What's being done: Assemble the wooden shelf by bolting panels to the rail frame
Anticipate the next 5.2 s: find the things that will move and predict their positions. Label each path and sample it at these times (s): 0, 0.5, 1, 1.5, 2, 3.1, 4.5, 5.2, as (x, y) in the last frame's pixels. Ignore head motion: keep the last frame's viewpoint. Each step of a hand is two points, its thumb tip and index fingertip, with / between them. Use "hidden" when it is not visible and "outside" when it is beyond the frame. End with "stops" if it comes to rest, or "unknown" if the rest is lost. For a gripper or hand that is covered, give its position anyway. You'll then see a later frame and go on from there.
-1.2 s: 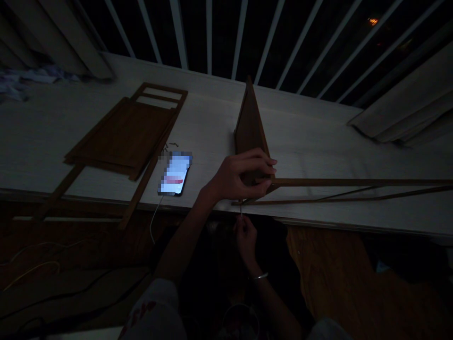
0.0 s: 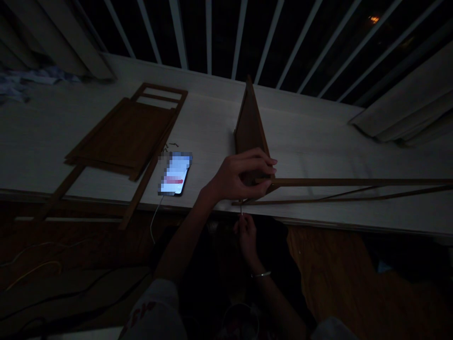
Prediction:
metal hex key: (241, 211) (241, 212) (243, 218) (279, 200) (276, 196) stops
right hand: (243, 217)/(239, 218) (242, 217)/(240, 220) (244, 225)/(242, 230) (279, 213)/(278, 226) (277, 209)/(277, 224) (269, 212)/(273, 223) (270, 210)/(274, 234) (272, 211)/(279, 229)

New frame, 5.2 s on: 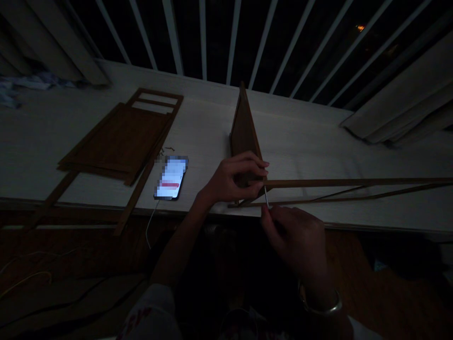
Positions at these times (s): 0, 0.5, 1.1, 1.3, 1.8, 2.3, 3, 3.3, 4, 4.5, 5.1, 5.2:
metal hex key: (266, 196) (266, 195) (266, 195) (266, 196) (251, 207) (259, 207) (266, 197) stops
right hand: (265, 213)/(272, 230) (263, 212)/(273, 232) (262, 211)/(271, 232) (263, 212)/(273, 234) (249, 218)/(254, 236) (257, 219)/(260, 239) (262, 211)/(265, 234) (261, 212)/(264, 233) (259, 208)/(259, 227) (266, 204)/(268, 230) stops

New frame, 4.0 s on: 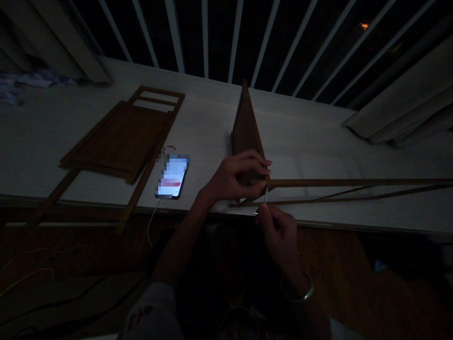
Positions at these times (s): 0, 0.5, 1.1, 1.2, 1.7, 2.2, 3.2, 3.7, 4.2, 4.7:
right hand: (261, 207)/(262, 227) (268, 203)/(271, 230) (268, 203)/(273, 230) (268, 203)/(273, 230) (261, 207)/(272, 234) (271, 209)/(259, 222) (273, 210)/(263, 222) (266, 207)/(275, 207) (268, 212)/(278, 210) (265, 218)/(272, 217)

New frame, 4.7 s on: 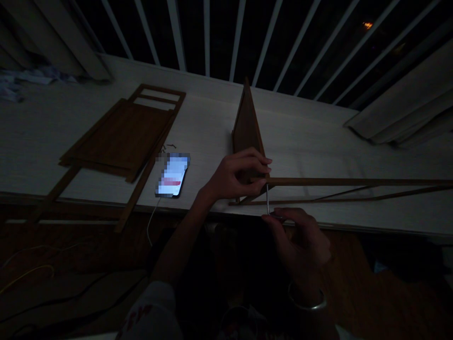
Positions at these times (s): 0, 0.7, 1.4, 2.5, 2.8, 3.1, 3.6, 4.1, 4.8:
right hand: (266, 218)/(273, 218) (271, 215)/(279, 221) (269, 215)/(268, 225) (270, 220)/(267, 209) (265, 219)/(264, 207) (266, 220)/(265, 214) (267, 217)/(269, 216) (269, 217)/(271, 219) (265, 214)/(273, 213)

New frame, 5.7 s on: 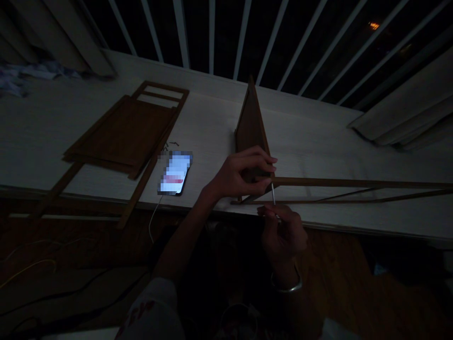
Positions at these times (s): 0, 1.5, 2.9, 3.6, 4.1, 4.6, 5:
metal hex key: (273, 196) (272, 195) (257, 214) (243, 209) stops
right hand: (266, 213)/(264, 213) (273, 212)/(264, 214) (257, 230)/(249, 229) (241, 223)/(234, 220) (242, 222)/(234, 224) (244, 225)/(234, 223) (245, 224)/(235, 217)

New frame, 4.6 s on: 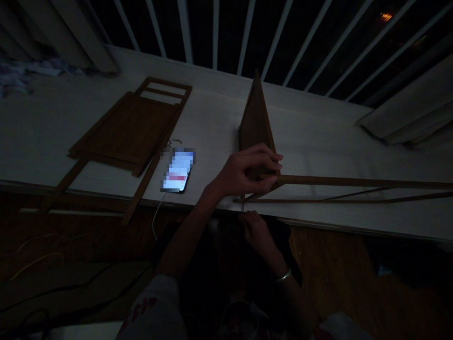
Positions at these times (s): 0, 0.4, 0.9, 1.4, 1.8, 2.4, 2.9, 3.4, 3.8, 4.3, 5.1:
right hand: (248, 224)/(237, 222) (248, 223)/(238, 216) (245, 222)/(241, 220) (244, 221)/(242, 218) (243, 220)/(247, 217) (243, 220)/(247, 223) (242, 219)/(245, 223) (242, 219)/(245, 222) (243, 219)/(246, 222) (242, 217)/(244, 220) (241, 217)/(238, 220)

